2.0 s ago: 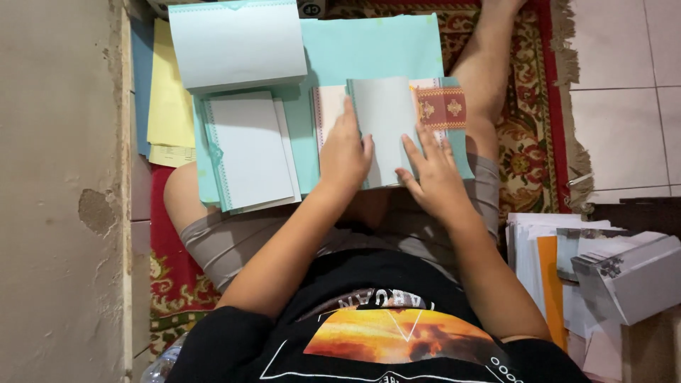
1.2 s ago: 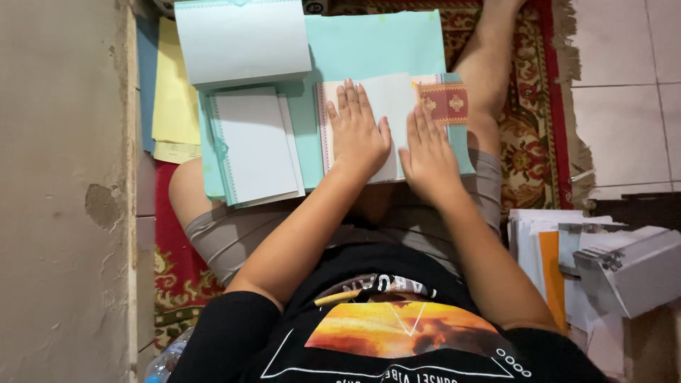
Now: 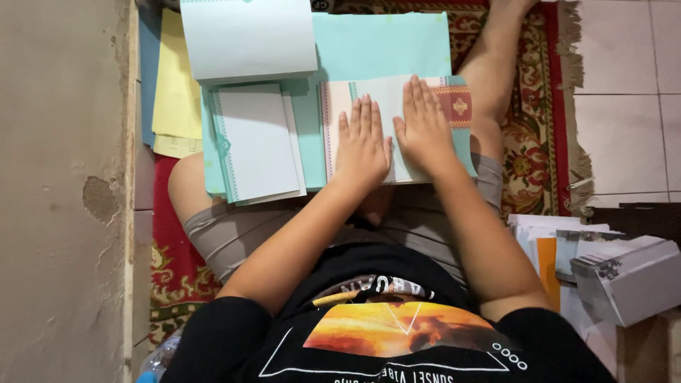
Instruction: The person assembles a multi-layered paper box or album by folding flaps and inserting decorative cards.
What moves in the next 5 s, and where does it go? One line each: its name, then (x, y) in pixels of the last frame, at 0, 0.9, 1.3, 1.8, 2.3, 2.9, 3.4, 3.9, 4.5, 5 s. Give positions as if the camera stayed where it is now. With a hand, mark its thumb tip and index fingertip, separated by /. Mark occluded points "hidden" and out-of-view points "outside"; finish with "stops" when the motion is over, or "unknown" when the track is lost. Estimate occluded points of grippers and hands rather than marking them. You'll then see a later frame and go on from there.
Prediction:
teal-edged invitation card: (389, 128) (388, 126) (351, 133) (268, 144) stops
teal-edged invitation card: (338, 112) (338, 112) (338, 112) (338, 112) (338, 112) (406, 127) (389, 130) (387, 129) (386, 127) (383, 126)
left hand: (391, 138)/(375, 106) (386, 188)/(393, 143) (344, 185)/(357, 164) (273, 204)/(269, 168) (380, 168)/(387, 152) (426, 140)/(425, 109) (434, 140)/(439, 99) (429, 145)/(445, 107) (430, 146)/(440, 116) (438, 134)/(434, 91)
right hand: (395, 116)/(406, 84) (404, 146)/(425, 115) (387, 167)/(382, 133) (393, 161)/(381, 147) (482, 147)/(475, 134) (460, 151)/(478, 131) (438, 160)/(442, 132) (445, 158)/(446, 131) (455, 153)/(457, 125) (453, 161)/(445, 124)

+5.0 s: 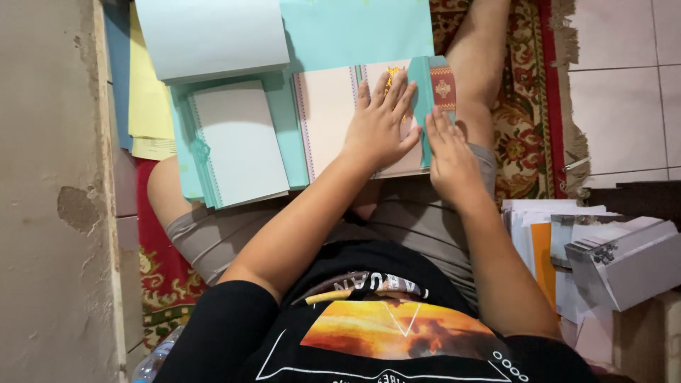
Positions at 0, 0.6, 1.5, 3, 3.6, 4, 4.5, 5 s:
teal-edged invitation card: (364, 120) (365, 119) (367, 124) (381, 128) stops
left hand: (420, 128)/(414, 82) (423, 114)/(416, 73) (423, 128)/(418, 86) (361, 130)/(330, 87) (382, 125)/(372, 88) (378, 113)/(357, 78) (379, 148)/(363, 109) (367, 107)/(347, 74)
right hand: (437, 155)/(427, 116) (437, 165)/(429, 124) (439, 172)/(432, 143) (385, 181)/(396, 137) (386, 106)/(396, 72) (394, 153)/(404, 116) (380, 103)/(390, 65) (392, 147)/(402, 109)

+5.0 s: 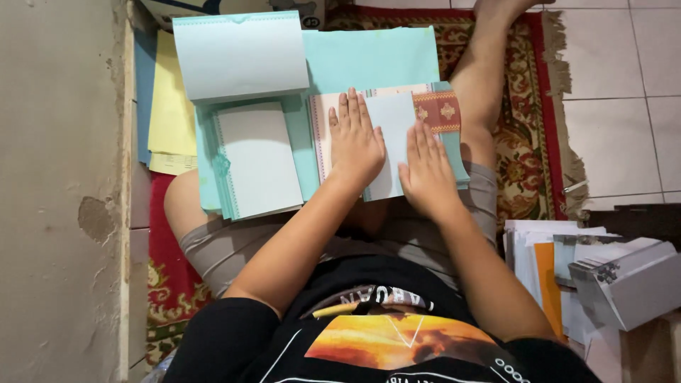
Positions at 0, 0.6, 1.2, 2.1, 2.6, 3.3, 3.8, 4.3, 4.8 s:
teal-edged invitation card: (389, 145) (384, 145) (348, 160) (259, 159) stops
teal-edged invitation card: (432, 115) (432, 115) (432, 115) (386, 139) (389, 141) (378, 143) stops
left hand: (378, 129)/(360, 99) (401, 172)/(399, 139) (334, 207)/(361, 189) (398, 193)/(407, 170) (424, 157)/(433, 127) (420, 150)/(434, 109) (417, 151)/(444, 116) (415, 149)/(443, 116) (417, 149)/(430, 122)
right hand: (401, 166)/(410, 131) (405, 172)/(411, 137) (385, 179)/(381, 145) (434, 153)/(441, 135) (440, 164)/(463, 145) (434, 171)/(447, 126) (431, 172)/(448, 123) (444, 167)/(443, 138) (457, 171)/(454, 139)

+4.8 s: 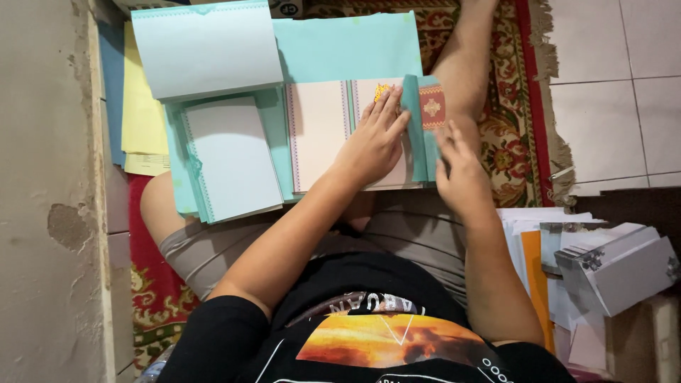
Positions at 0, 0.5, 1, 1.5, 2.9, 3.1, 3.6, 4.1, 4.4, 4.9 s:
teal-edged invitation card: (355, 134) (352, 134) (348, 134) (350, 132) (383, 127) (368, 134) (358, 138) stops
left hand: (400, 139)/(411, 112) (410, 146)/(402, 101) (406, 143)/(398, 99) (405, 102)/(399, 67) (411, 133)/(409, 108) (386, 127)/(367, 97) (346, 135)/(332, 95) (359, 130)/(351, 96) (355, 119)/(338, 86) (355, 120)/(334, 86)
right hand: (440, 162)/(436, 129) (419, 133)/(409, 97) (418, 115)/(403, 77) (426, 148)/(410, 107) (448, 146)/(451, 125) (379, 180)/(376, 156) (370, 186)/(370, 150) (362, 120)/(368, 85) (377, 175)/(381, 139) (371, 155)/(375, 119)

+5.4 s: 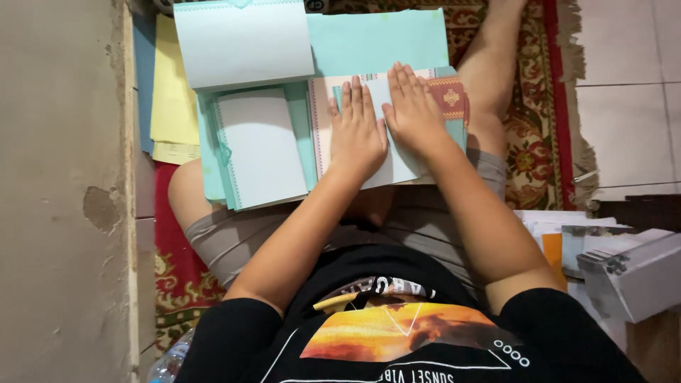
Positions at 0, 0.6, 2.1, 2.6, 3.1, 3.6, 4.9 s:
teal-edged invitation card: (381, 133) (382, 132) (276, 146) stops
teal-edged invitation card: (449, 106) (449, 106) (449, 106) (395, 121) (405, 115) (442, 103) (399, 126)
stack of unfolded invitation cards: (389, 130) (389, 130) (389, 130) (389, 130) (396, 125) (433, 105) (393, 130)
left hand: (381, 120)/(363, 86) (375, 109)/(348, 77) (371, 181)/(369, 144) (413, 143)/(413, 107) (396, 129)/(393, 87) (326, 114)/(315, 102) (402, 131)/(409, 102)
right hand: (386, 104)/(392, 70) (393, 167)/(402, 130) (401, 136)/(399, 101) (450, 136)/(471, 108) (470, 127)/(478, 109) (503, 140)/(531, 120) (445, 127)/(453, 110)

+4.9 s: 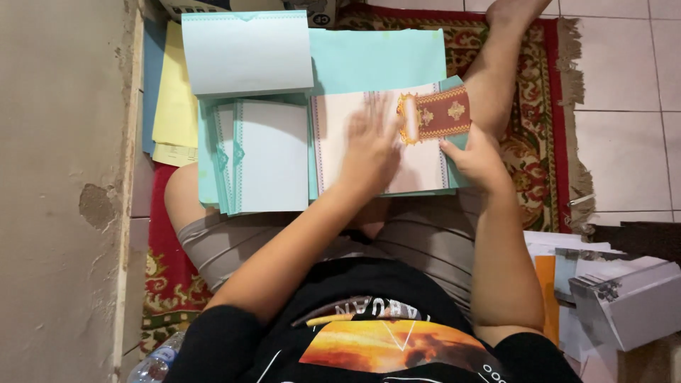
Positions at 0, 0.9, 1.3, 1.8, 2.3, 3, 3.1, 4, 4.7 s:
teal-edged invitation card: (389, 140) (378, 143) stops
left hand: (398, 146)/(404, 118) (419, 150)/(429, 116) (425, 154)/(429, 121) (424, 154)/(419, 112) (423, 151)/(418, 110) stops
right hand: (440, 142)/(450, 127) (437, 164)/(438, 139) (443, 163)/(429, 131) (445, 163)/(430, 130) (441, 174)/(433, 138) (442, 173)/(434, 135) (442, 173)/(433, 134) (441, 141)/(431, 101) (439, 140)/(433, 100)

